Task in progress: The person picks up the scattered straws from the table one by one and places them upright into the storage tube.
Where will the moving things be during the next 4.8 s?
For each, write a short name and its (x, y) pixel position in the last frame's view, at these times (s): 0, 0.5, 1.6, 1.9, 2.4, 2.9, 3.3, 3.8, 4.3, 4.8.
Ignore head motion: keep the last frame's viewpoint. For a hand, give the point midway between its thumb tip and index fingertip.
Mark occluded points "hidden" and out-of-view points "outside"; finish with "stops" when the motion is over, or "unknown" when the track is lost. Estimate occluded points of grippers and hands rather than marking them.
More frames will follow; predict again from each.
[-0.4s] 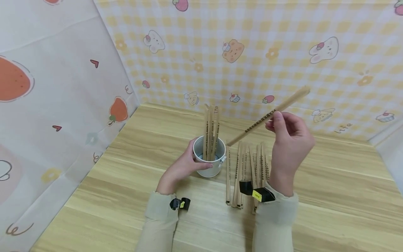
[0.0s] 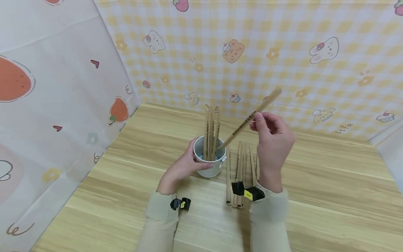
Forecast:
paper-wrapped straw: (248, 120) (230, 129) (218, 132) stops
paper-wrapped straw: hidden hidden hidden hidden hidden (268, 175) (268, 175) (268, 175) (270, 176) (274, 169)
right hand: (255, 114) (233, 120) (223, 129) (233, 127) (259, 130) (270, 143) (269, 151) (265, 160) (267, 159) (272, 150)

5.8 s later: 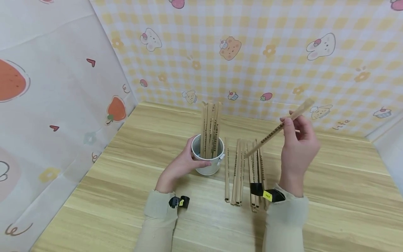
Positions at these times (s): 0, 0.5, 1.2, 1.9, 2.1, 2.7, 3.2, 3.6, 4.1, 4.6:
paper-wrapped straw: (279, 128) (276, 117) (248, 120) (226, 128) (222, 130) (219, 132) stops
right hand: (287, 115) (286, 108) (254, 109) (224, 120) (220, 123) (219, 125) (243, 122) (266, 134) (270, 145) (261, 154)

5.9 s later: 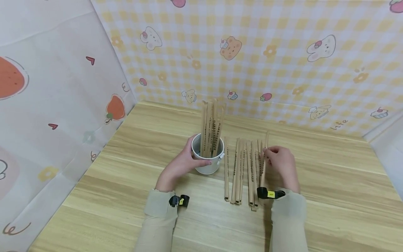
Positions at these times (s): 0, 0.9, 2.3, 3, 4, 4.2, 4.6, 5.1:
paper-wrapped straw: (264, 163) (283, 126) (239, 123) (223, 132) stops
right hand: (263, 151) (282, 122) (238, 119) (222, 128) (237, 121) (248, 121) (261, 128) (264, 139)

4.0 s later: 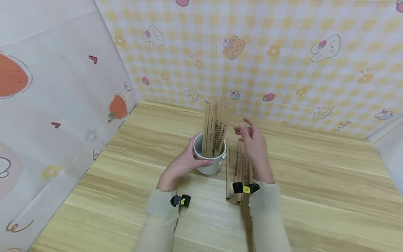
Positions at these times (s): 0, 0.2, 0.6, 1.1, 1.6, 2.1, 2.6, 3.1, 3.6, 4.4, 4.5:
paper-wrapped straw: hidden hidden (263, 170) (263, 170) (263, 170) (264, 165) (267, 158) (275, 131) (279, 126) (275, 116) (272, 116)
right hand: (240, 121) (251, 121) (264, 128) (267, 140) (263, 149) (260, 155) (265, 149) (274, 131) (286, 123) (282, 113) (279, 114)

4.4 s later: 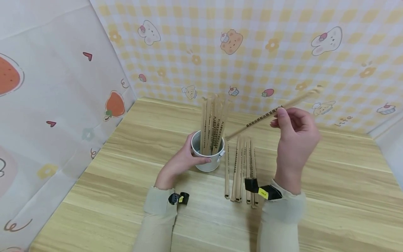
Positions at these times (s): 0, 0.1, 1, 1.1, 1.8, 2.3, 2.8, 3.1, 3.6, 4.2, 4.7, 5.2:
paper-wrapped straw: (272, 113) (270, 113) (227, 126) (225, 127) (222, 129) stops
right hand: (280, 110) (277, 111) (227, 121) (226, 122) (221, 128) (240, 123) (255, 128) (258, 135) (255, 147) (253, 152) (252, 156) (256, 152)

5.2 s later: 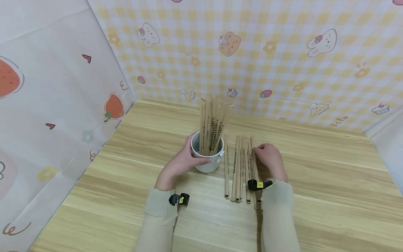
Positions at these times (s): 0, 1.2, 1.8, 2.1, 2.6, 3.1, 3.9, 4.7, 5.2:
paper-wrapped straw: (256, 170) (276, 120) (269, 113) (257, 114) (231, 126) (224, 129) stops
right hand: (255, 152) (281, 113) (273, 109) (257, 110) (233, 119) (225, 126) (229, 134) (253, 138) (252, 146)

